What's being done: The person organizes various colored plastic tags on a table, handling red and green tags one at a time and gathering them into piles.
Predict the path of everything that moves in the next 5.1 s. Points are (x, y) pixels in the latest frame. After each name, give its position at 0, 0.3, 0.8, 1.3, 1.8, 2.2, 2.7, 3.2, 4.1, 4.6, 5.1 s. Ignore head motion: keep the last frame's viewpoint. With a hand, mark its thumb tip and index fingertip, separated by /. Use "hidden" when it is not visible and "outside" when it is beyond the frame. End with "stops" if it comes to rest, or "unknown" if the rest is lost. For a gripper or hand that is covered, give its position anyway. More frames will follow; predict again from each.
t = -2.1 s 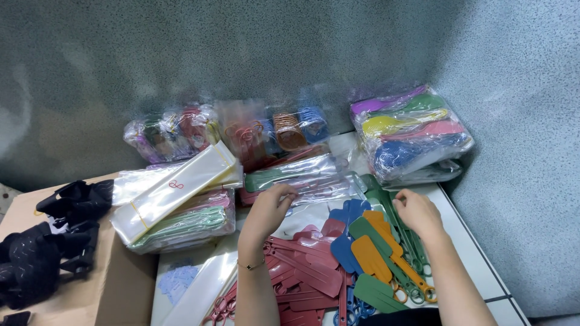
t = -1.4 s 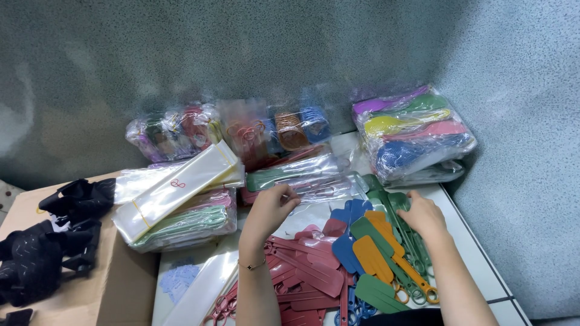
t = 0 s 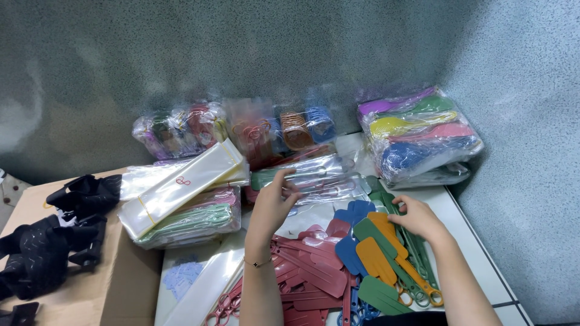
green plastic tag: (397, 217) (394, 216) (393, 203) (396, 190) (396, 188) (394, 189) (388, 189) (378, 197) (354, 192) (343, 205) (336, 211)
clear plastic sleeve: (295, 199) (295, 201) (299, 204) (299, 205) (301, 207) (302, 209) (302, 208) (306, 211) (303, 206) (312, 212) (316, 215)
left hand: (300, 198)/(295, 174) (301, 198)/(302, 181) (307, 201)/(306, 204) (310, 203)/(304, 206) (312, 207)/(306, 208) (315, 208)/(307, 210) (313, 207)/(307, 211) (318, 213)/(313, 211) (311, 204)/(310, 198) (321, 210)/(320, 205) (324, 205)/(325, 205)
right hand: (387, 218)/(395, 203) (382, 216)/(385, 193) (376, 207)/(374, 181) (380, 199)/(374, 177) (379, 195)/(375, 180) (376, 196)/(372, 183) (372, 200)/(365, 188) (366, 212)/(358, 202) (385, 188)/(404, 166) (392, 190)/(388, 184) (377, 196)/(377, 187)

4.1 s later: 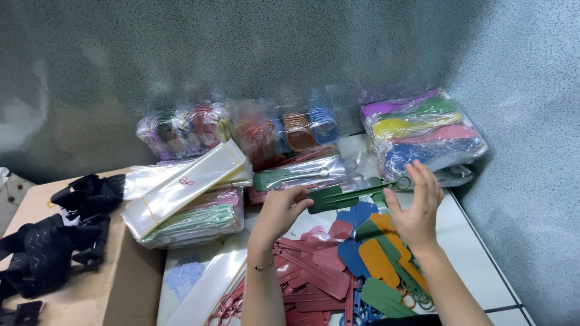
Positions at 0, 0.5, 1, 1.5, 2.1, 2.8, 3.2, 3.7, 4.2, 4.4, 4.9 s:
green plastic tag: (355, 193) (344, 206) (337, 212) (335, 207) (306, 216) (309, 218) (305, 223) (309, 222) (309, 221) (308, 220) (306, 215)
clear plastic sleeve: (304, 206) (313, 213) (316, 216) (316, 214) (308, 216) (311, 217) (308, 222) (312, 221) (312, 220) (311, 219) (311, 215)
left hand: (312, 205)/(311, 199) (322, 211)/(321, 206) (325, 206)/(326, 206) (325, 203)/(327, 202) (330, 207)/(333, 207) (333, 209)/(337, 210) (336, 210)/(340, 213) (339, 211)/(340, 215) (337, 212)/(341, 215) (337, 212)/(340, 215) (346, 216)/(347, 217)
right hand: (387, 189)/(406, 167) (393, 192)/(390, 186) (378, 197)/(378, 188) (384, 192)/(381, 193) (355, 213)/(354, 212) (357, 216)/(346, 207) (356, 222)/(345, 208) (358, 222)/(347, 209) (357, 225)/(345, 209) (357, 224)/(345, 209) (354, 226)/(343, 205)

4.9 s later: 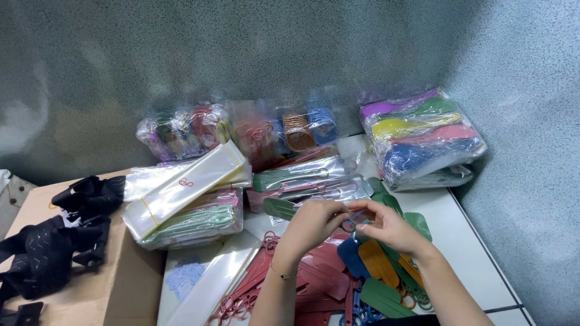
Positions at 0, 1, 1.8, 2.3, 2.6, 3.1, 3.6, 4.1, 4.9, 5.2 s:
green plastic tag: (308, 216) (328, 201) (325, 208) (314, 209) (319, 211) (309, 206) (305, 206) (303, 204) (307, 208) (311, 210)
clear plastic sleeve: (313, 216) (331, 202) (329, 208) (318, 209) (322, 211) (313, 206) (309, 205) (307, 204) (311, 207) (314, 209)
left hand: (347, 217)/(349, 218) (327, 215)/(332, 189) (322, 219)/(335, 198) (320, 221)/(334, 203) (323, 221)/(337, 204) (316, 218)/(325, 195) (315, 215)/(322, 189) (316, 212)/(322, 184) (327, 219)/(327, 191) (331, 220)/(327, 192)
right hand: (356, 227)/(345, 206) (372, 218)/(368, 209) (385, 214)/(375, 209) (371, 218)/(369, 209) (390, 209)/(385, 201) (398, 200)/(390, 199) (390, 201)/(391, 191) (387, 202)/(381, 195) (384, 201)/(383, 200) (386, 198)/(384, 195)

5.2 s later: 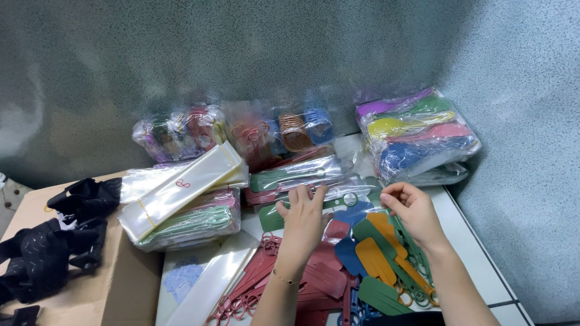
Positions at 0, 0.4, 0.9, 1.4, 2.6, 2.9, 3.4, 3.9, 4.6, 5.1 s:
green plastic tag: (308, 209) (314, 217) (315, 216) (323, 209) (285, 176) stops
clear plastic sleeve: (312, 208) (316, 214) (318, 214) (328, 206) (289, 175) stops
clear plastic sleeve: hidden hidden hidden hidden hidden hidden (197, 289) (196, 287) (264, 253) (313, 209)
left hand: (329, 219)/(324, 192) (353, 231)/(331, 205) (346, 219)/(336, 203) (346, 229)/(340, 184) (302, 201)/(294, 184) (264, 222)/(267, 220) (228, 265)/(233, 253) (224, 263)/(228, 258) (286, 251)/(286, 241) (287, 177)/(276, 169)
right hand: (383, 197)/(381, 194) (384, 197)/(386, 196) (377, 209)/(365, 197) (384, 199)/(378, 196) (418, 178)/(412, 173) (412, 180)/(406, 175) (399, 181)/(393, 177) (397, 182)/(391, 177) (386, 192)/(380, 185) (351, 234)/(344, 219)

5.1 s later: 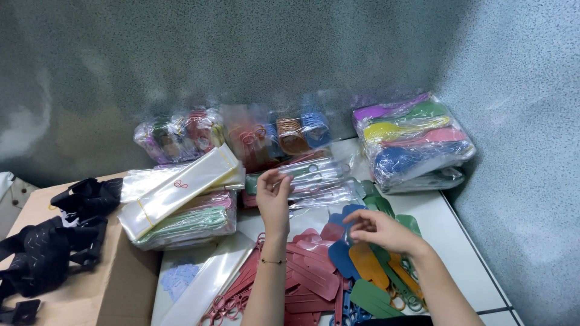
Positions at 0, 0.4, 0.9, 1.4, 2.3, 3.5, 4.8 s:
clear plastic sleeve: (313, 210) (324, 205) (328, 205) (307, 212) (307, 216) (309, 217) (311, 219)
green plastic tag: hidden hidden hidden (403, 236) (403, 236) (401, 233) (390, 205)
left hand: (288, 179)/(277, 171) (289, 191)/(287, 191) (287, 196)/(288, 185) (289, 196)/(293, 204) (312, 202)/(306, 202) (317, 205)/(306, 196) (319, 206)/(313, 201)
right hand: (351, 236)/(344, 221) (372, 207)/(373, 197) (386, 196)/(385, 193) (396, 214)/(394, 210) (395, 232)/(405, 231) (394, 220)/(400, 219) (389, 204)/(385, 201)

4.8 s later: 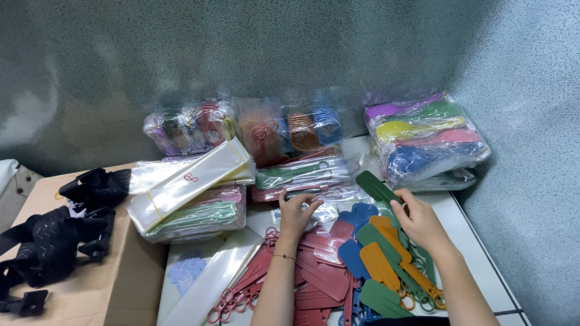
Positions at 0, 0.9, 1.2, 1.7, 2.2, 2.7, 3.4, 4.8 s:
clear plastic sleeve: (315, 216) (316, 218) (315, 216) (314, 216) (315, 216) (315, 217) (316, 218) (322, 226)
green plastic tag: (397, 204) (388, 207) (390, 203) (411, 187) (397, 192) (390, 194) (389, 196) (377, 225)
left hand: (323, 203)/(317, 198) (326, 206)/(316, 198) (318, 198)/(318, 197) (322, 202)/(318, 199) (321, 202)/(316, 197) (323, 204)/(317, 198) (326, 206)/(319, 197) (339, 215)/(335, 203)
right hand: (395, 202)/(392, 200) (392, 211)/(383, 193) (393, 209)/(388, 197) (413, 200)/(421, 179) (408, 198)/(405, 188) (400, 197)/(394, 191) (399, 199)/(393, 191) (374, 213)/(373, 212)

